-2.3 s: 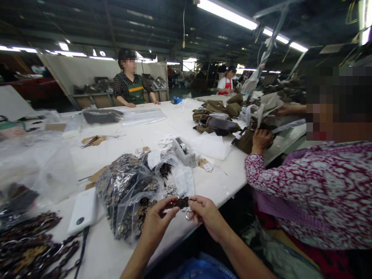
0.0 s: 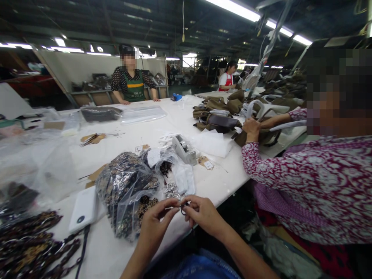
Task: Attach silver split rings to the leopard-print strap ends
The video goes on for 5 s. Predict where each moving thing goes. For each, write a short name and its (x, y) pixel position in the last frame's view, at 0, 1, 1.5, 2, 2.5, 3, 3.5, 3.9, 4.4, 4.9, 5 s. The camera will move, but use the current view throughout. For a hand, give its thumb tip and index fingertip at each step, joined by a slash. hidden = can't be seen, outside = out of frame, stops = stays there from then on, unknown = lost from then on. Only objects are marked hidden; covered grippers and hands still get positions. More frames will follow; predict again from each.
leopard-print flower charm: (178, 205) (180, 206) (174, 211) (175, 211) (175, 208) (176, 206) (176, 206) (172, 209) (108, 225) hidden hidden
silver split ring: (184, 209) (183, 211) (183, 204) (182, 204) (181, 204) (180, 203) (180, 205) (173, 206) (103, 243) hidden hidden
short dark brown strap: hidden hidden hidden hidden (182, 217) (181, 220) (181, 220) (176, 216) (131, 241) hidden hidden
left hand: (178, 209)/(177, 203) (176, 211)/(179, 208) (171, 206)/(171, 210) (173, 207)/(174, 210) (176, 203)/(178, 207) (176, 208)/(177, 208) (175, 210)/(177, 210) (174, 207)/(173, 206) (87, 230)/(89, 222) (129, 231)/(129, 221) (141, 224)/(146, 216)
right hand: (183, 208)/(179, 206) (182, 209)/(179, 203) (185, 200)/(182, 199) (184, 200)/(180, 200) (183, 198)/(180, 199) (182, 197)/(179, 199) (180, 197)/(180, 202) (177, 205)/(174, 205) (178, 210)/(177, 193) (186, 208)/(182, 207) (189, 210)/(185, 210)

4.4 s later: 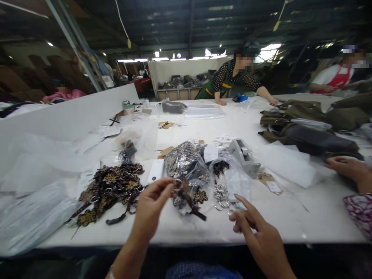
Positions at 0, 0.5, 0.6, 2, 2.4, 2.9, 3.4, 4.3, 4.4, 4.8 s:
leopard-print flower charm: hidden hidden hidden (226, 205) (227, 205) (218, 197) (224, 208) (231, 208) (234, 209) hidden
silver split ring: hidden (232, 213) (232, 212) (226, 218) (230, 216) (233, 212) (234, 212) (235, 216) (237, 215) (247, 207)
left hand: (173, 187)/(171, 181) (190, 204)/(191, 196) (197, 204)/(201, 200) (222, 208)/(222, 202) (219, 209)/(217, 204) (213, 199)/(212, 200) (225, 213)/(226, 215) (232, 211)/(234, 210) (237, 209)/(238, 208) (231, 166)/(229, 164)
right hand: (237, 213)/(236, 196) (236, 216)/(232, 212) (239, 220)/(234, 217) (229, 210)/(226, 217) (233, 208)/(230, 216) (235, 209)/(230, 205) (238, 209)/(233, 208) (238, 212)/(229, 201) (240, 211)/(233, 198) (250, 206)/(244, 197)

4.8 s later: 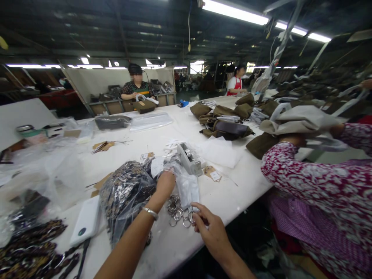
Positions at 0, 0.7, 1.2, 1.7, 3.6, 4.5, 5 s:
silver split ring: (193, 216) (194, 222) (198, 229) (200, 221) hidden hidden hidden
bunch of dark brown straps: (169, 172) (169, 192) (166, 203) (165, 210) stops
short dark brown strap: hidden hidden (183, 235) (202, 226) hidden hidden hidden
left hand: (178, 176)/(177, 173) (159, 214)/(171, 201) (179, 216)/(182, 215) (190, 230)/(191, 232) (100, 234)/(100, 219) (137, 231)/(143, 222) unknown
right hand: (194, 214)/(190, 205) (196, 224)/(191, 214) (200, 227)/(196, 223) (206, 219)/(203, 217) (190, 223)/(188, 223) (193, 220)/(188, 216) (189, 225)/(188, 218)

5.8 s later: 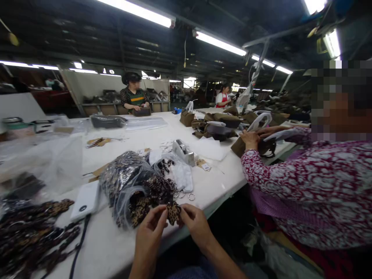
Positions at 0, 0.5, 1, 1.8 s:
leopard-print flower charm: (173, 212) (175, 218) (172, 230) (171, 238)
left hand: (168, 210)/(166, 206) (169, 220)/(170, 213) (173, 230)/(175, 226) (165, 231)/(167, 225)
right hand: (179, 208)/(175, 215) (181, 217)/(177, 220) (179, 229)/(175, 234) (186, 213)/(185, 213)

